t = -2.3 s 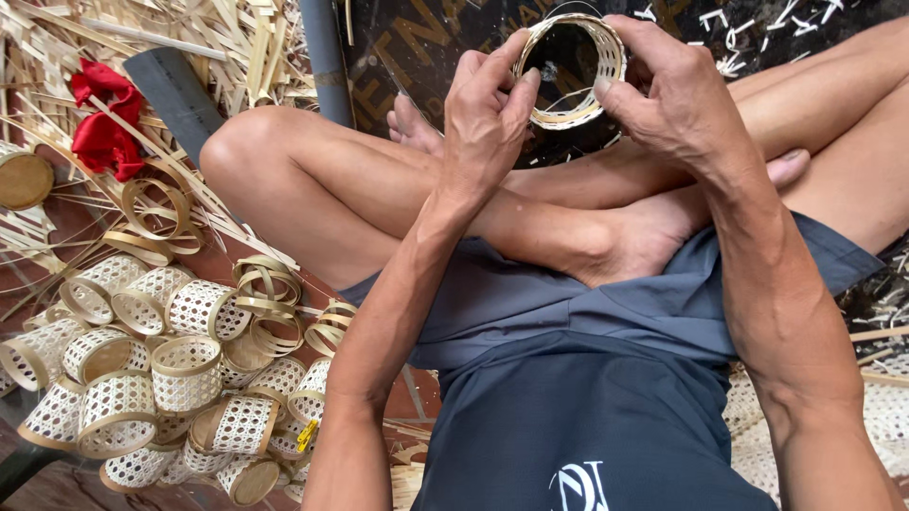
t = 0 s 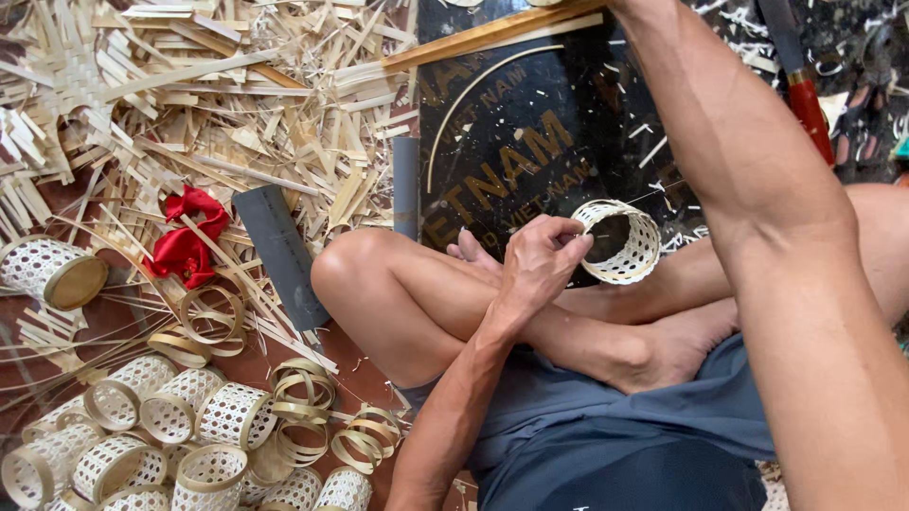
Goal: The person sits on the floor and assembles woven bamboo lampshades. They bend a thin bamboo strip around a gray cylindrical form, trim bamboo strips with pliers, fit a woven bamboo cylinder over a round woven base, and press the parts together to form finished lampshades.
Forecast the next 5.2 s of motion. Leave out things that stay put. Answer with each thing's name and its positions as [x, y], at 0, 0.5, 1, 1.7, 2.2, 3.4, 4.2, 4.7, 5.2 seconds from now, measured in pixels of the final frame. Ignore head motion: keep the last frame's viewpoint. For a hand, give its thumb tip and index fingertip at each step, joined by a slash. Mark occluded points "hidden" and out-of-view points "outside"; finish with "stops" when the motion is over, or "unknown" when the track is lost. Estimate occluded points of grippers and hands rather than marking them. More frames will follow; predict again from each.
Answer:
woven bamboo lattice cylinder: [618, 241] [583, 231] [579, 229] [585, 235] [576, 234] [566, 213] [568, 215] [579, 246] [584, 258]
round woven bamboo base: hidden [623, 231] [580, 235] [584, 238] [575, 238] [566, 214] [570, 219] [580, 249] [585, 274]
left hand: [585, 240]/[576, 223] [553, 229]/[550, 215] [550, 233]/[543, 215] [573, 253]/[551, 220] [554, 250]/[541, 203] [571, 209]/[540, 172] [565, 185]/[562, 162] [570, 217]/[564, 203] [557, 263]/[555, 244]

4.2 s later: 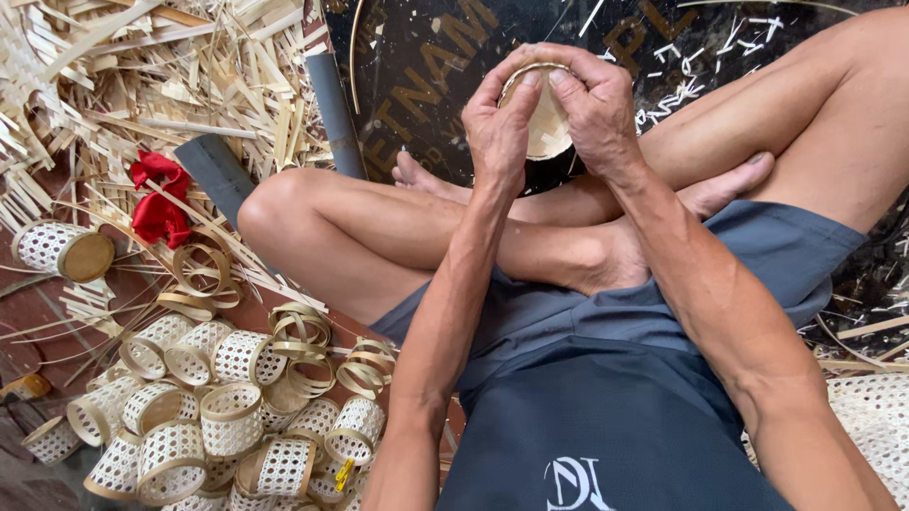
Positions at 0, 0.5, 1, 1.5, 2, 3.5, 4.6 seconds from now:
woven bamboo lattice cylinder: [540, 112] [555, 152] [554, 163] [569, 176] [567, 156] [571, 131] [563, 100]
round woven bamboo base: [543, 116] [556, 156] [557, 183] [576, 220] [570, 162] [573, 129] [562, 101]
left hand: [534, 78]/[529, 50] [539, 114]/[532, 98] [530, 169]/[526, 148] [563, 222]/[553, 210] [540, 160]/[532, 121] [524, 130]/[520, 107] [532, 122]/[515, 85]
right hand: [552, 69]/[539, 47] [653, 91]/[647, 90] [573, 135]/[573, 111] [602, 212]/[604, 195] [596, 147]/[614, 133] [602, 113]/[605, 100] [582, 115]/[611, 38]

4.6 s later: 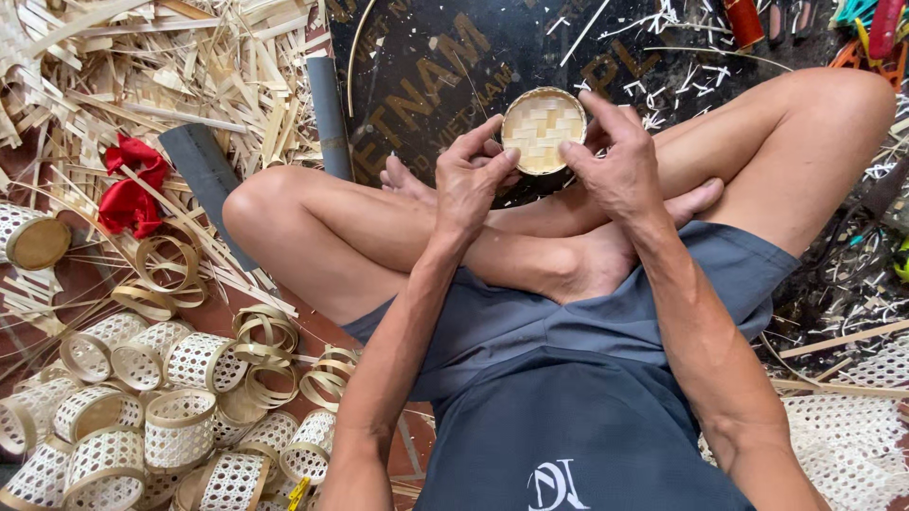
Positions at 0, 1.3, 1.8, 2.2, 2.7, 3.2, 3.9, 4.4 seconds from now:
round woven bamboo base: [544, 131] [526, 125] [537, 140] stops
thin curved bamboo strip: [359, 27] [359, 27] outside [500, 130] [653, 148] [645, 170] [548, 150] [541, 127]
left hand: [513, 152]/[499, 119] [507, 139]/[499, 112] [490, 127]/[489, 112] [421, 132]/[415, 95] [472, 137]/[464, 117] [494, 113]/[498, 88] [517, 256]/[521, 239] [518, 237]/[526, 217]
right hand: [558, 149]/[584, 86] [558, 125]/[569, 73] outside [619, 125]/[614, 115] [760, 135]/[733, 133] [806, 151]/[772, 153] [574, 247]/[580, 234] [563, 224]/[561, 209]

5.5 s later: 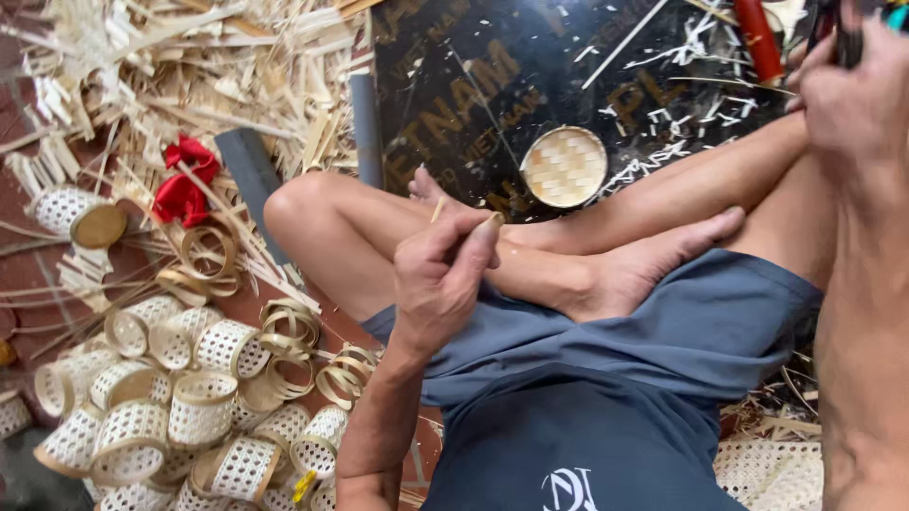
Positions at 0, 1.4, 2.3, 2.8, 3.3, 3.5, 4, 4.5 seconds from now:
thin curved bamboo strip: [439, 209] [430, 234] [415, 273] [435, 201] [433, 209] [434, 212] stops
dark metal cutting pliers: [841, 34] [552, 285] [597, 262] [583, 226] [564, 253] [554, 264] stops
left hand: [484, 232]/[492, 226] [501, 274]/[503, 267] [237, 180]/[264, 175] [506, 217]/[509, 205] [510, 237]/[510, 231] [502, 249]/[501, 240] stops
right hand: [810, 83]/[796, 70] [577, 314]/[581, 314] [611, 286]/[606, 270] [597, 261]/[593, 240] [590, 285]/[580, 274] [586, 308]/[580, 305] [578, 296]/[573, 286] [576, 304]/[568, 295]

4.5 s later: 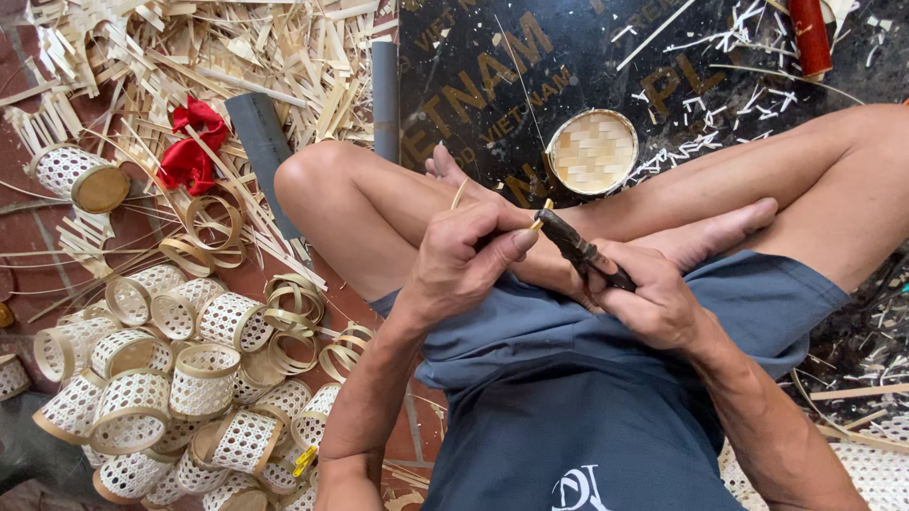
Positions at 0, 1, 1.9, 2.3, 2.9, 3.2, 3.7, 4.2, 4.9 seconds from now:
thin curved bamboo strip: [459, 193] [507, 197] [604, 143] [598, 129] [594, 130] [590, 131] [598, 134] [593, 129] [589, 127]
dark metal cutting pliers: [582, 251] outside stops
left hand: [527, 234]/[529, 223] [317, 178]/[347, 182] [560, 248]/[575, 232] [562, 235]/[579, 211] [574, 200]/[579, 195] [569, 206]/[567, 208] [570, 210]/[566, 209] [559, 208]/[566, 204] [558, 210]/[565, 201]
right hand: [598, 291]/[590, 281] [787, 108]/[739, 81] [637, 246]/[626, 226] [618, 229]/[606, 202] [611, 231]/[603, 212] [610, 230]/[600, 211] [590, 212]/[592, 201] [601, 218]/[597, 207] [604, 222]/[597, 207]

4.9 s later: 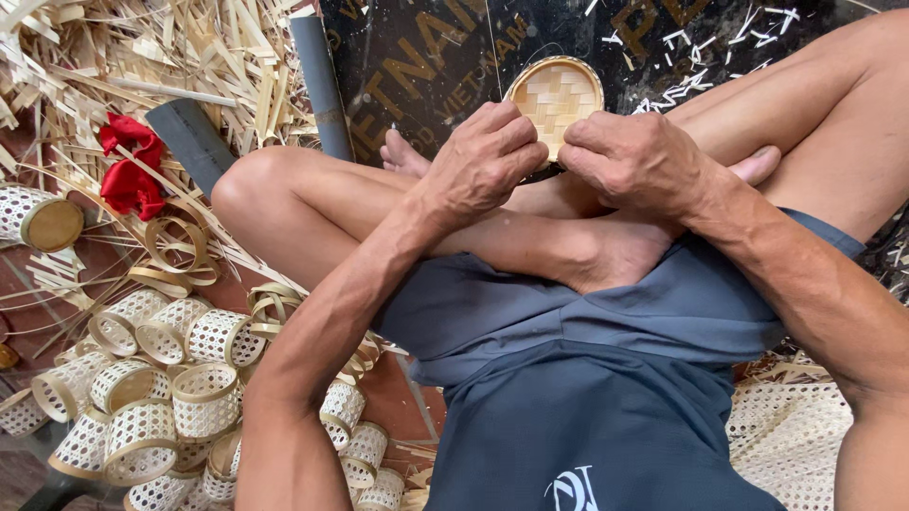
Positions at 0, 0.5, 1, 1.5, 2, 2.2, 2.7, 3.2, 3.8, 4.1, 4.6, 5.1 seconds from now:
woven bamboo lattice cylinder: [555, 104] [557, 105] [556, 101] [559, 87] [544, 88] [541, 91] [553, 92] [557, 93] [557, 92] [555, 95] [551, 100] [545, 103]
round woven bamboo base: [555, 105] [558, 105] [557, 101] [559, 87] [544, 88] [542, 91] [553, 94] [557, 94] [557, 94] [555, 96] [551, 102] [545, 105]
thin curved bamboo strip: [555, 62] [560, 62] [558, 60] [557, 43] [541, 41] [538, 46] [554, 50] [559, 48] [558, 47] [556, 51] [552, 58] [545, 64]
left hand: [532, 167]/[539, 156] [529, 159]/[543, 149] [536, 151]/[538, 140] [546, 136]/[545, 133] [515, 161]/[529, 130] [534, 147]/[533, 133] [556, 135]/[559, 122] [559, 133]/[565, 120] [558, 132]/[567, 119] [560, 135]/[565, 125] [563, 145]/[567, 137] [559, 148]/[564, 136]
right hand: [585, 172]/[576, 156] [563, 159]/[568, 151] [567, 146]/[569, 137] [574, 122]/[582, 121] [561, 122]/[573, 123] [560, 127]/[566, 123] [569, 130]/[575, 120] [574, 128]/[587, 125] [577, 130]/[586, 128] [575, 132]/[584, 130] [583, 138]/[586, 116] [583, 138]/[585, 120]

